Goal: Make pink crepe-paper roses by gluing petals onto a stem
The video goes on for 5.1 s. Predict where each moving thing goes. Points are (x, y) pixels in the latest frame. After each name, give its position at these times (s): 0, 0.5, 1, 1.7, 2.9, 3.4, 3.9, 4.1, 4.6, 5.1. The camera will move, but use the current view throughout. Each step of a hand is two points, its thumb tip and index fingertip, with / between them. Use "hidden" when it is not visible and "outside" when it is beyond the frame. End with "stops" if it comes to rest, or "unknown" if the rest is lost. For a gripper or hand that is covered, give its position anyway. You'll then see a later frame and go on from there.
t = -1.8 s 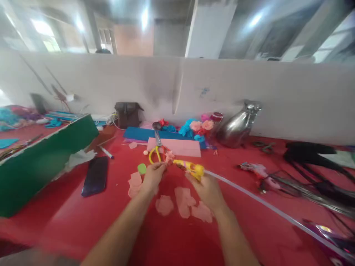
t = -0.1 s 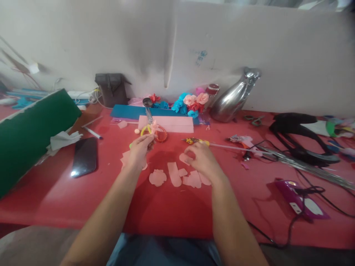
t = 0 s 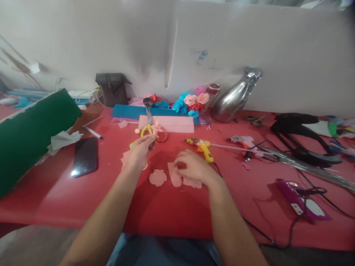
pink crepe-paper rose on a stem: (157, 129) (161, 132) (165, 135) (168, 136) (168, 138) (176, 141) (181, 143) (181, 143) (180, 144) (178, 141)
pink crepe-paper petal: (179, 166) (178, 165) (173, 161) (173, 152) (191, 139) (185, 152) (182, 149) (182, 149) (181, 149) hidden
left hand: (157, 136)/(158, 138) (160, 140)/(160, 142) (165, 143)/(166, 145) (169, 144)/(168, 147) (169, 146)/(167, 148) (171, 148)/(173, 150) (177, 153)/(176, 154) (177, 150)/(176, 154) (176, 149)/(173, 157) (175, 144)/(175, 154)
right hand: (180, 168)/(177, 168) (181, 170)/(177, 172) (178, 162)/(176, 164) (180, 151)/(178, 154) (196, 141)/(193, 143) (182, 152)/(181, 155) (184, 147)/(183, 152) (184, 148)/(183, 153) (183, 148)/(184, 153) (197, 141)/(194, 144)

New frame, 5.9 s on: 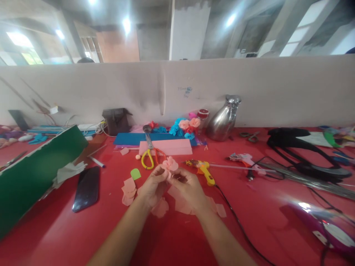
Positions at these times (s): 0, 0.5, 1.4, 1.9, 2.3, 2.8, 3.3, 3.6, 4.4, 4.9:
pink crepe-paper rose on a stem: (170, 165) (167, 167) (172, 163) (171, 163) (171, 164) (167, 165) (167, 166) (171, 164) (168, 167) (175, 182)
left hand: (169, 172)/(166, 171) (165, 174)/(164, 173) (168, 170)/(169, 165) (167, 172)/(168, 167) (169, 174)/(171, 171) (166, 172)/(163, 171) (166, 172)/(161, 171) (166, 172)/(167, 169) (165, 169)/(167, 168) (168, 179)/(168, 179)
right hand: (168, 176)/(169, 174) (165, 179)/(166, 180) (169, 174)/(168, 173) (169, 175)/(168, 172) (170, 175)/(169, 174) (167, 177)/(165, 175) (167, 176)/(165, 177) (169, 174)/(168, 174) (180, 169)/(178, 168) (182, 169)/(177, 174)

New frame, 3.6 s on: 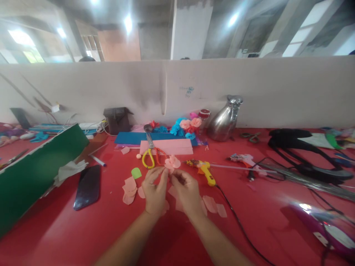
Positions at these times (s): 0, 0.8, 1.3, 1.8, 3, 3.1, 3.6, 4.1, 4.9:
pink crepe-paper rose on a stem: (172, 163) (170, 167) (176, 182) (176, 198) (170, 164) (171, 164) (174, 164) (165, 175) (162, 182)
left hand: (167, 171)/(168, 169) (166, 169)/(169, 167) (170, 179)/(170, 178) (169, 190)/(170, 189) (170, 173)/(169, 167) (171, 174)/(169, 167) (173, 176)/(170, 170) (168, 179)/(165, 174) (162, 180)/(162, 181)
right hand: (171, 174)/(169, 174) (181, 169)/(179, 168) (183, 168)/(178, 174) (175, 184)/(174, 188) (172, 173)/(173, 172) (173, 173)/(173, 172) (175, 172)/(176, 170) (177, 176)/(171, 177) (171, 179)/(170, 182)

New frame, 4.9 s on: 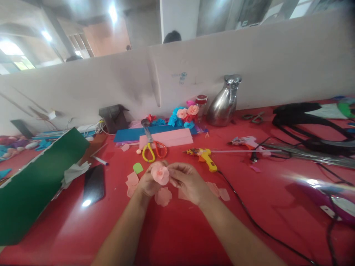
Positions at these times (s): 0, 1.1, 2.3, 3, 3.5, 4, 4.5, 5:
pink crepe-paper rose on a stem: (160, 174) (157, 170) (165, 158) (169, 158) (168, 157) (172, 159) stops
left hand: (161, 171)/(162, 173) (161, 167)/(159, 172) (169, 164)/(167, 162) (173, 166)/(172, 164) (173, 166)/(171, 164) (175, 168)/(175, 165) stops
right hand: (169, 170)/(167, 173) (173, 165)/(169, 171) (170, 166)/(173, 164) (174, 166)/(172, 165) (178, 169)/(172, 162) (178, 168)/(173, 163) (180, 169)/(175, 164) (181, 166)/(176, 164)

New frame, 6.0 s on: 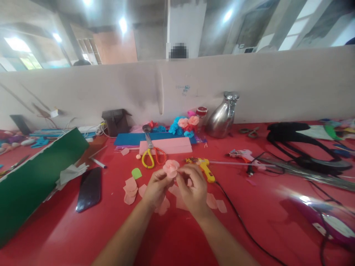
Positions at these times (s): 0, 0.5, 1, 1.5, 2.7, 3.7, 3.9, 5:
left hand: (174, 175)/(175, 174) (176, 173)/(177, 178) (175, 173)/(178, 175) (174, 172)/(175, 169) (170, 174)/(171, 168) (169, 173)/(171, 171) (171, 174)/(173, 171) (166, 173)/(170, 172)
right hand: (179, 174)/(178, 173) (179, 166)/(180, 170) (179, 167)/(177, 168) (180, 168)/(178, 170) (167, 175)/(164, 174) (172, 175)/(169, 174) stops

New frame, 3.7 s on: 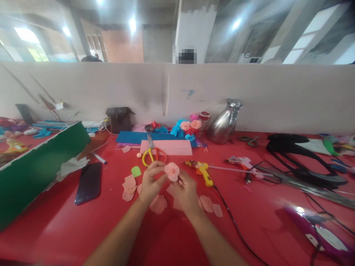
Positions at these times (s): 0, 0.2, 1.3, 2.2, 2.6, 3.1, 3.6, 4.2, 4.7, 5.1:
pink crepe-paper rose on a stem: (172, 171) (173, 172) (169, 170) (175, 173) (177, 167) (172, 163) (168, 165) (173, 168) stops
right hand: (171, 176)/(169, 174) (171, 176)/(169, 173) (172, 175)/(167, 173) (171, 176)/(170, 180) (170, 174)/(169, 177) (167, 176)/(168, 178) (173, 172)/(174, 170) (175, 169)/(177, 176) stops

